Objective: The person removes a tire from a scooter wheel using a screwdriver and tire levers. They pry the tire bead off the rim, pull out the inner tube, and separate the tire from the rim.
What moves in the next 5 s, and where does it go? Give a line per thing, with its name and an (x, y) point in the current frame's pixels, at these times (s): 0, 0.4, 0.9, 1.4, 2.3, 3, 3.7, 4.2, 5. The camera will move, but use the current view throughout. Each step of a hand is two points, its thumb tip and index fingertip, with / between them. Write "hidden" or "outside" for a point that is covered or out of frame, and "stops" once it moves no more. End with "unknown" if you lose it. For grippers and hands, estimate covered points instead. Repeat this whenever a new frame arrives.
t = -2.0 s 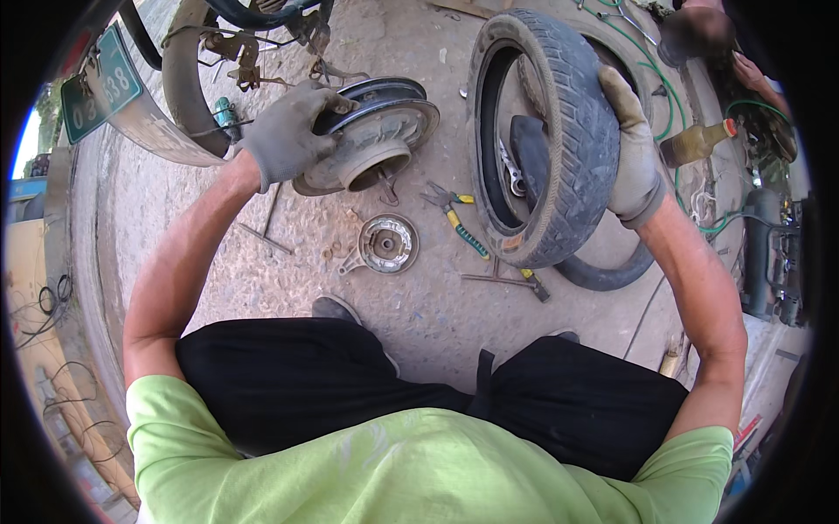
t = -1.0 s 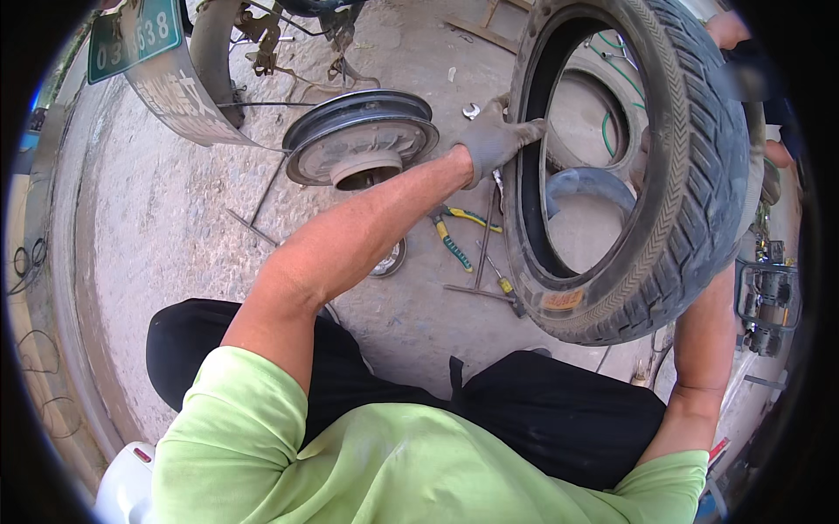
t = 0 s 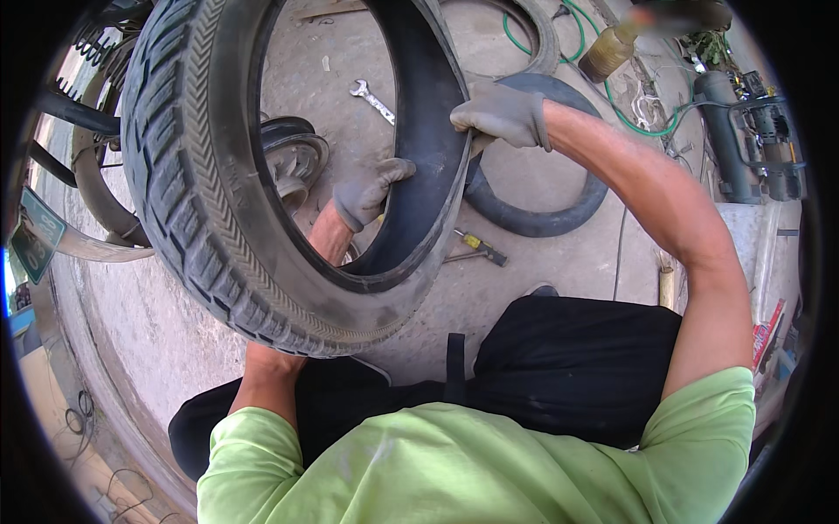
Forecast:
dark gray scooter tire: (295, 157) (309, 172) (284, 182) (283, 174) (323, 142) (336, 129) (578, 150) (578, 123) (277, 167)
left hand: (403, 178)/(414, 169) (407, 170)/(419, 157) (402, 161)/(419, 147) (408, 162)/(426, 149) (412, 168)/(425, 167) (395, 121)/(387, 112) (435, 137)/(419, 131) (429, 140)/(434, 146) (396, 147)/(418, 137)
right hand: (463, 131)/(470, 131) (462, 129)/(476, 144) (458, 125)/(477, 138) (454, 128)/(454, 133) (442, 130)/(450, 145) (426, 178)/(427, 197) (462, 105)/(462, 117) (477, 113)/(472, 124) (452, 111)/(455, 128)

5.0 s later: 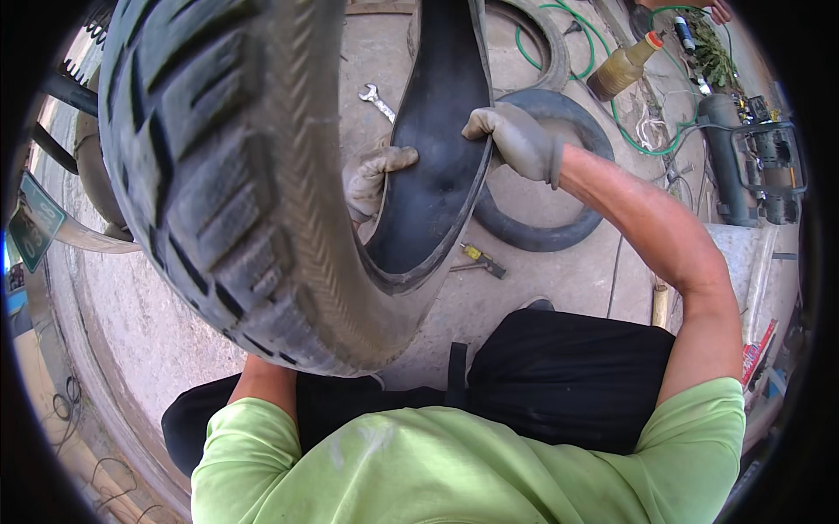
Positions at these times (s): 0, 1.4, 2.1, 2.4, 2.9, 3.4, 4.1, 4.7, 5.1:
dark gray scooter tire: (288, 170) (576, 93) (593, 104) (608, 164) (605, 125) (598, 137) (587, 123) (597, 119) (591, 131)
left hand: (409, 158)/(430, 149) (443, 141)/(441, 151) (448, 138)/(440, 139) (460, 149)/(441, 147) (467, 153)/(457, 159) (464, 154)/(447, 149) (452, 139)/(440, 127) (457, 144)/(451, 133) (459, 147)/(446, 130)
right hand: (466, 126)/(468, 142) (483, 136)/(474, 137) (477, 131)/(469, 131) (481, 120)/(486, 134) (492, 122)/(485, 131) (490, 135)/(483, 140) (479, 138)/(476, 133) (491, 145)/(479, 137) (483, 146)/(473, 138)

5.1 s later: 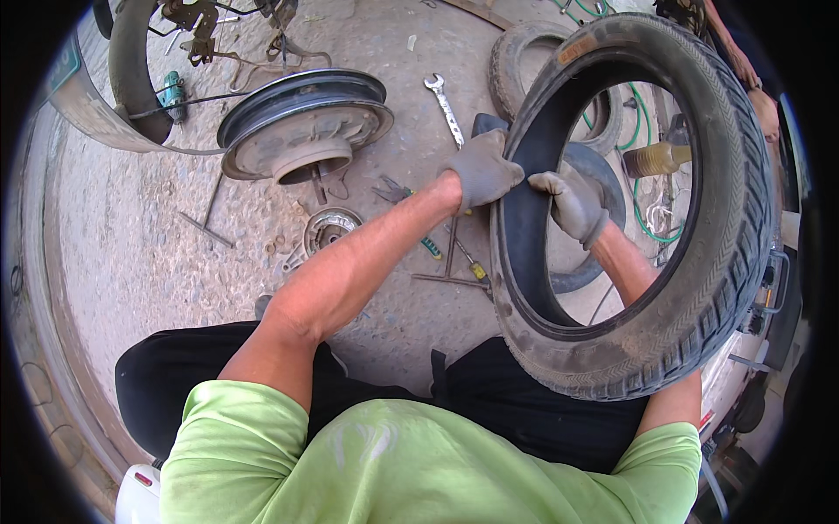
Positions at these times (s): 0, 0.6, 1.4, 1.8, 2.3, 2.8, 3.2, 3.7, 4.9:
dark gray scooter tire: (633, 207) (625, 228) (408, 124) (602, 161) (628, 167) (643, 176) (661, 188) (653, 209) (456, 115)
left hand: (516, 172)/(505, 150) (525, 188)/(512, 173) (487, 171)/(493, 158) (506, 166)/(491, 163) (526, 158)/(508, 148) (525, 164)/(509, 155) (560, 174)/(523, 162) (548, 196)/(525, 187) (496, 162)/(498, 159)
right hand: (534, 179)/(526, 168) (549, 155)/(549, 154) (513, 185)/(506, 200) (531, 167)/(520, 178) (538, 174)/(532, 175) (534, 178)/(520, 177) (547, 180)/(532, 180) (571, 148)/(561, 155) (515, 177)/(502, 194)

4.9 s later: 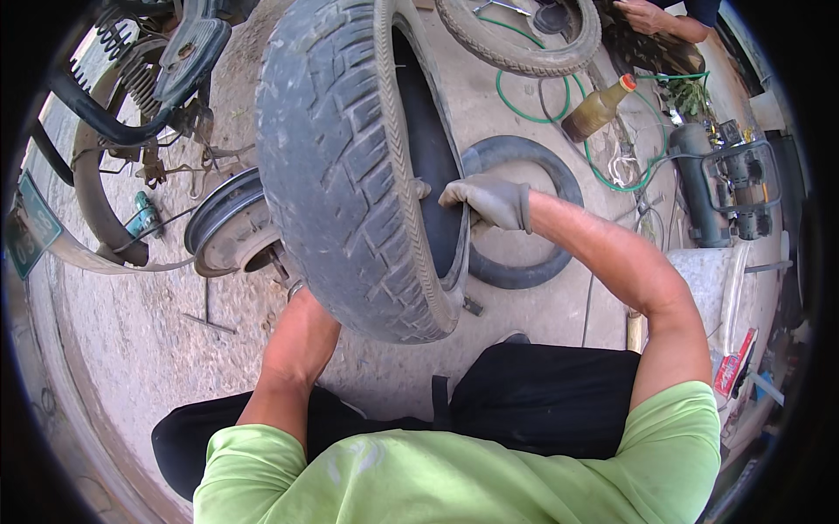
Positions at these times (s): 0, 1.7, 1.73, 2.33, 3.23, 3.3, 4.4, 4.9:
dark gray scooter tire: (358, 168) (517, 157) (522, 161) (630, 294) (611, 319) stops
dusty brown scooter tire: (518, 18) (518, 18) (518, 18) (518, 18) (518, 18) (500, 1) (474, 55) (465, 102)
left hand: (425, 188)/(427, 184) (411, 148)/(413, 152) (410, 148)/(413, 152) (403, 152)/(409, 157) (431, 142)/(434, 146) (431, 146)/(435, 149) (388, 146)/(392, 148) (391, 138)/(379, 137)
right hand: (443, 197)/(438, 216) (506, 199)/(495, 212) (513, 200)/(501, 213) (613, 338)/(606, 340) (496, 12)/(500, 35) outside/(492, 21) (522, 3)/outside (563, 16)/outside

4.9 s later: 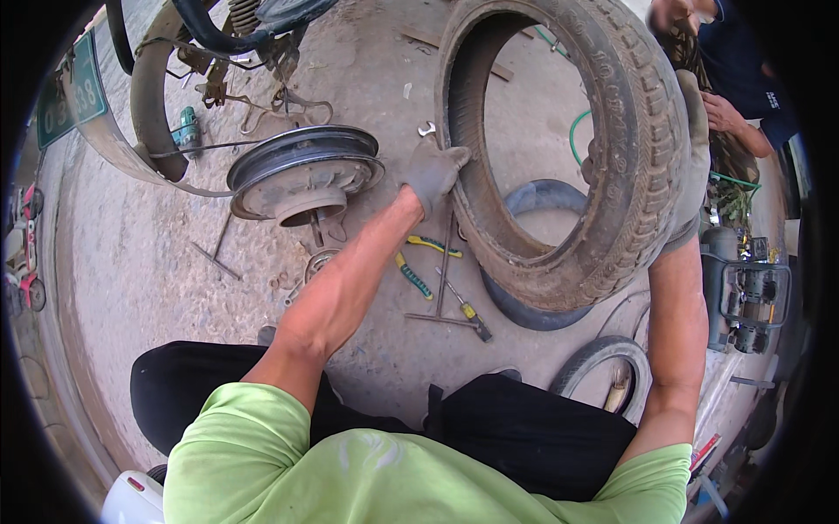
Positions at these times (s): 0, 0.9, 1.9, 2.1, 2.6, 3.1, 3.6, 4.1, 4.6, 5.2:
dusty brown scooter tire: (564, 147) (466, 209) (476, 206) (552, 237) (602, 247) (471, 220) (426, 203) (553, 197) (570, 211) (536, 199)
left hand: (469, 148)/(454, 142) (487, 248)/(493, 249) (457, 128)/(445, 128) (477, 180)/(458, 175) (490, 228)/(481, 243) (505, 255)/(498, 261) (487, 194)/(498, 217) (434, 114)/(449, 116) (449, 135)/(455, 139) (553, 145)/(549, 79)
right hand: (674, 110)/(640, 75) (521, 184)/(528, 193) (470, 239)/(461, 250) (495, 228)/(490, 233) (504, 230)/(498, 228) (548, 185)/(511, 187) (546, 173)/(527, 180) (623, 154)/(602, 154) (630, 148)/(615, 157) (590, 167)/(607, 115)

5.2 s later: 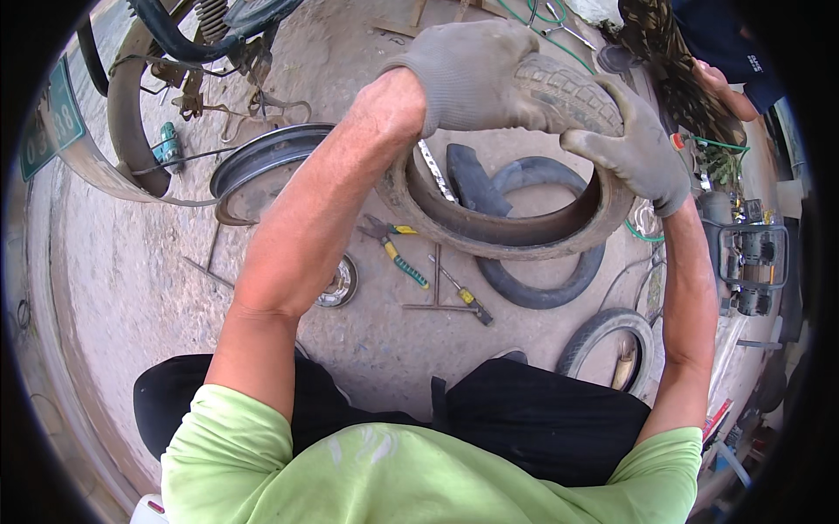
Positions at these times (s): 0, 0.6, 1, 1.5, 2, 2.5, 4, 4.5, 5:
dusty brown scooter tire: (505, 155) (509, 186) (497, 176) (523, 163) (526, 150) (535, 155) (519, 199) (515, 195) (516, 190)
left hand: (530, 118)/(519, 53) (479, 163)/(454, 110) (442, 129)/(423, 102) (398, 103)/(418, 111) (388, 98)/(417, 104) (401, 103)/(427, 112) (576, 287)/(555, 232) (464, 281)/(484, 228) (445, 258)/(465, 223)
right hand: (570, 136)/(582, 83) (585, 183)/(594, 138) (568, 218)/(564, 197) (625, 198)/(608, 175) (605, 229)/(589, 203) (616, 235)/(601, 202) (621, 222)/(582, 200) (622, 201)/(577, 187) (620, 195)/(578, 182)

